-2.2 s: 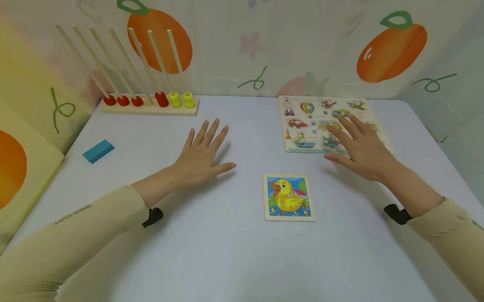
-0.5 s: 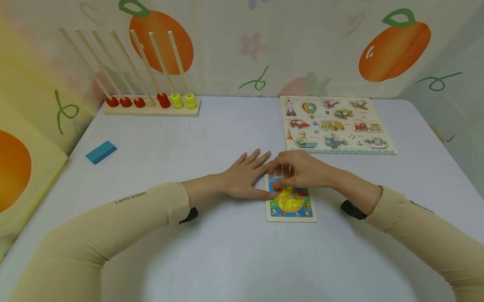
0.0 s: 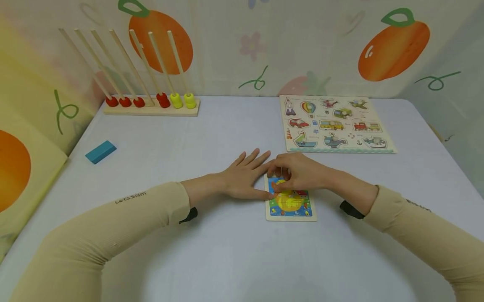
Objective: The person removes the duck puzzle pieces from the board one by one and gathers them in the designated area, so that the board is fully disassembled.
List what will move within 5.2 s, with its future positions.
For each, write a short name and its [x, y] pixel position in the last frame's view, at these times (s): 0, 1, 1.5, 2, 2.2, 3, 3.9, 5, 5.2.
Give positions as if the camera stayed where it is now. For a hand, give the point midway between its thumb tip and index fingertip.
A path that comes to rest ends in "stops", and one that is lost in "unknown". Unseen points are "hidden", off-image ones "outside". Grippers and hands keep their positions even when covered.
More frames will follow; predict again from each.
blue puzzle piece with orange beak: [274, 182] [273, 182] [274, 182] [274, 181] [275, 181] [290, 171] [319, 164] stops
right hand: [267, 184] [266, 184] [267, 184] [267, 182] [267, 181] [283, 167] [313, 160] stops

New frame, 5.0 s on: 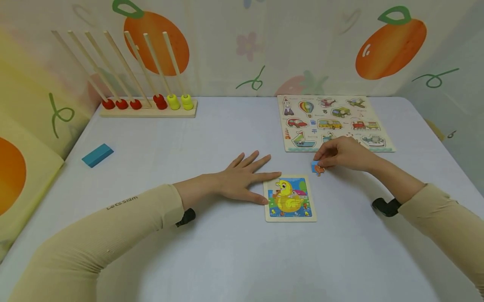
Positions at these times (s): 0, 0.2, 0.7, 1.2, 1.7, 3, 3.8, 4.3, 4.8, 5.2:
right hand: [312, 163] [312, 162] [313, 163] [311, 161] [308, 159] [281, 179] [278, 189] stops

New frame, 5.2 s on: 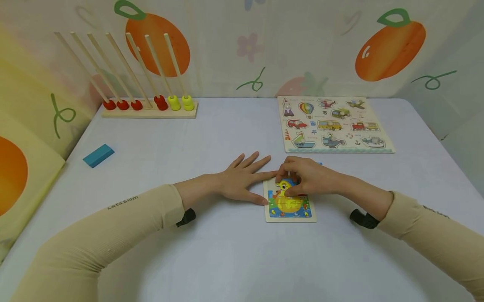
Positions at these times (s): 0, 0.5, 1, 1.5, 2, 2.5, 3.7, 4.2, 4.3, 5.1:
puzzle piece with yellow duck head: [286, 185] [286, 185] [286, 184] [286, 184] [286, 184] [285, 182] [319, 161] [331, 158] [332, 158] [333, 165]
right hand: [276, 189] [276, 190] [276, 189] [278, 189] [278, 188] [279, 184] [311, 160] [323, 157] [324, 156] [325, 162]

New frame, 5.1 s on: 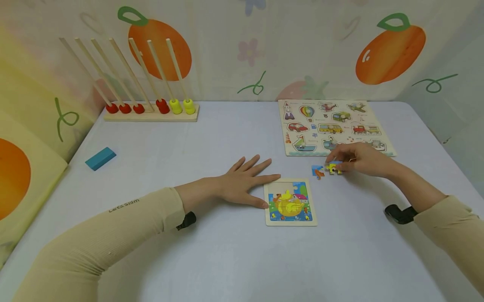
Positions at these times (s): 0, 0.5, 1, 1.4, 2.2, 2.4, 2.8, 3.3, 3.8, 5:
right hand: [326, 165] [325, 168] [325, 168] [326, 169] [324, 169] [323, 167] [321, 164] [309, 171] [298, 184] [292, 196]

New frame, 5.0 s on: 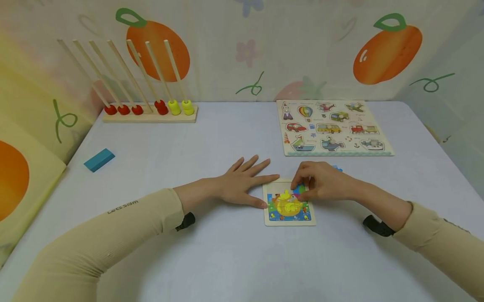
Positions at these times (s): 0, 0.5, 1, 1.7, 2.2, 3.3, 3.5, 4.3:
blue puzzle piece with green tree: [299, 190] [299, 189] [299, 189] [300, 187] [302, 177] [330, 155] [338, 156] [347, 165]
right hand: [290, 195] [290, 196] [290, 197] [290, 195] [291, 184] [318, 158] [327, 157] [341, 164]

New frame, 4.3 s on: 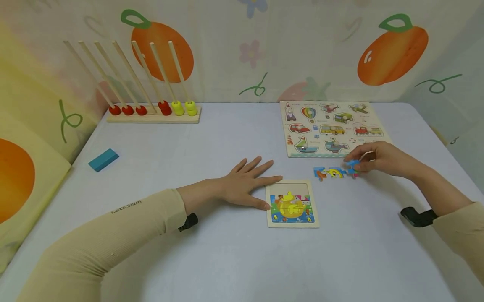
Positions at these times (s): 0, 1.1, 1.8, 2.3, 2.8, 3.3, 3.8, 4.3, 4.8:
right hand: [345, 165] [343, 169] [343, 169] [343, 167] [329, 168] [307, 176] [288, 186] [275, 194] [271, 202]

